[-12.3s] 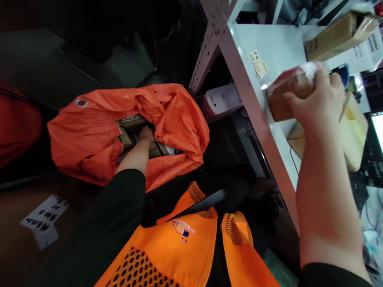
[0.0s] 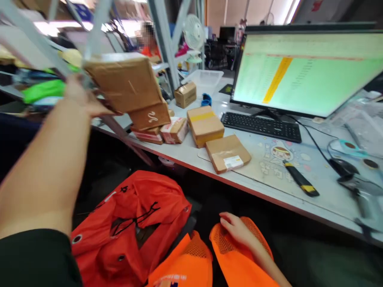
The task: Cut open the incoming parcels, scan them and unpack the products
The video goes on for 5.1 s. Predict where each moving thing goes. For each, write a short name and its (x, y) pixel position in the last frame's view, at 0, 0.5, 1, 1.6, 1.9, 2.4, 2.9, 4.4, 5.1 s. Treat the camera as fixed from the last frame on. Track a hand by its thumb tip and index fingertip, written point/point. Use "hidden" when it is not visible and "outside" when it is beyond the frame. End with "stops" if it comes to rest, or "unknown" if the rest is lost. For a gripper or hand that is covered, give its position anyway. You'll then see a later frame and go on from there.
flat cardboard parcel with white-and-yellow label: (227, 153) (227, 152) (239, 163) (247, 156) (244, 143) (232, 151) hidden (243, 162) (235, 160)
grey barcode scanner: (362, 195) (362, 195) (359, 189) (316, 211) (321, 218) (336, 201) (361, 193) stops
black-and-yellow utility knife: (301, 179) (301, 179) (301, 179) (301, 179) (301, 179) (301, 179) (301, 179) (286, 192) (261, 188)
right hand: (221, 220)/(218, 216) (315, 225)/(302, 217) (350, 199)/(361, 206) (302, 221)/(297, 207) (303, 229)/(298, 210) (325, 206)/(322, 202) (320, 158)/(319, 157) (287, 198)/(286, 187) (261, 194)/(260, 183)

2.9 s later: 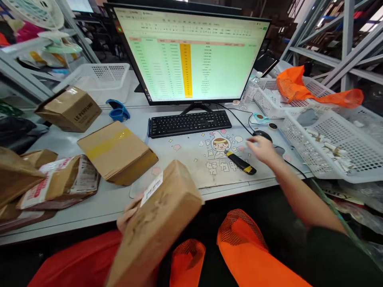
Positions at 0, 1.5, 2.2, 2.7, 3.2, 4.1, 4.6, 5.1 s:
flat cardboard parcel with white-and-yellow label: hidden (184, 184) (177, 185) (181, 191) (170, 185) (164, 188) (165, 189) (199, 182)
black-and-yellow utility knife: (241, 163) (236, 190) (216, 199) (241, 164) (242, 193) (202, 199) (232, 164) (207, 193)
right hand: (249, 141)/(248, 139) (239, 196)/(235, 184) (219, 206)/(214, 192) (241, 171)/(240, 160) (241, 199)/(237, 186) (204, 205)/(200, 191) (231, 171)/(231, 161) (211, 199)/(205, 189)

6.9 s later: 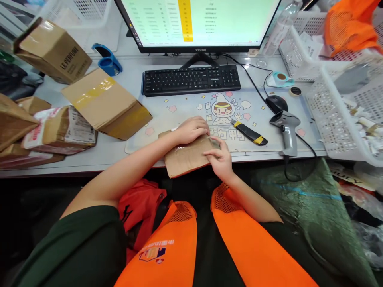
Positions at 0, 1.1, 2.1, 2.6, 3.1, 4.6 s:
flat cardboard parcel with white-and-yellow label: (189, 152) (189, 156) (181, 160) (185, 160) (185, 162) (316, 82)
stack of flat white and pink product packets: hidden hidden hidden (191, 152) (183, 159) (175, 139)
left hand: (207, 130)/(208, 137) (212, 137)/(200, 131) (165, 147)/(166, 132) (177, 159)/(184, 156) (148, 178)/(148, 185) (161, 141)/(148, 131)
right hand: (207, 151)/(203, 150) (210, 152)/(210, 153) (188, 175)/(186, 167) (218, 143)/(214, 140) (222, 140)/(222, 133) outside

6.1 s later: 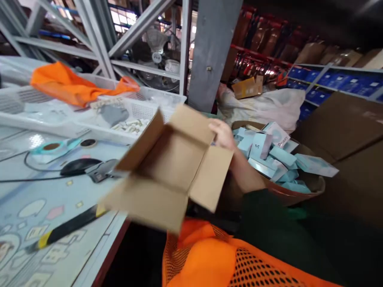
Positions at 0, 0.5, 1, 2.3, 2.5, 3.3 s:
right hand: (209, 116)/(207, 121) (226, 79)/(223, 85) outside/(77, 280) unknown

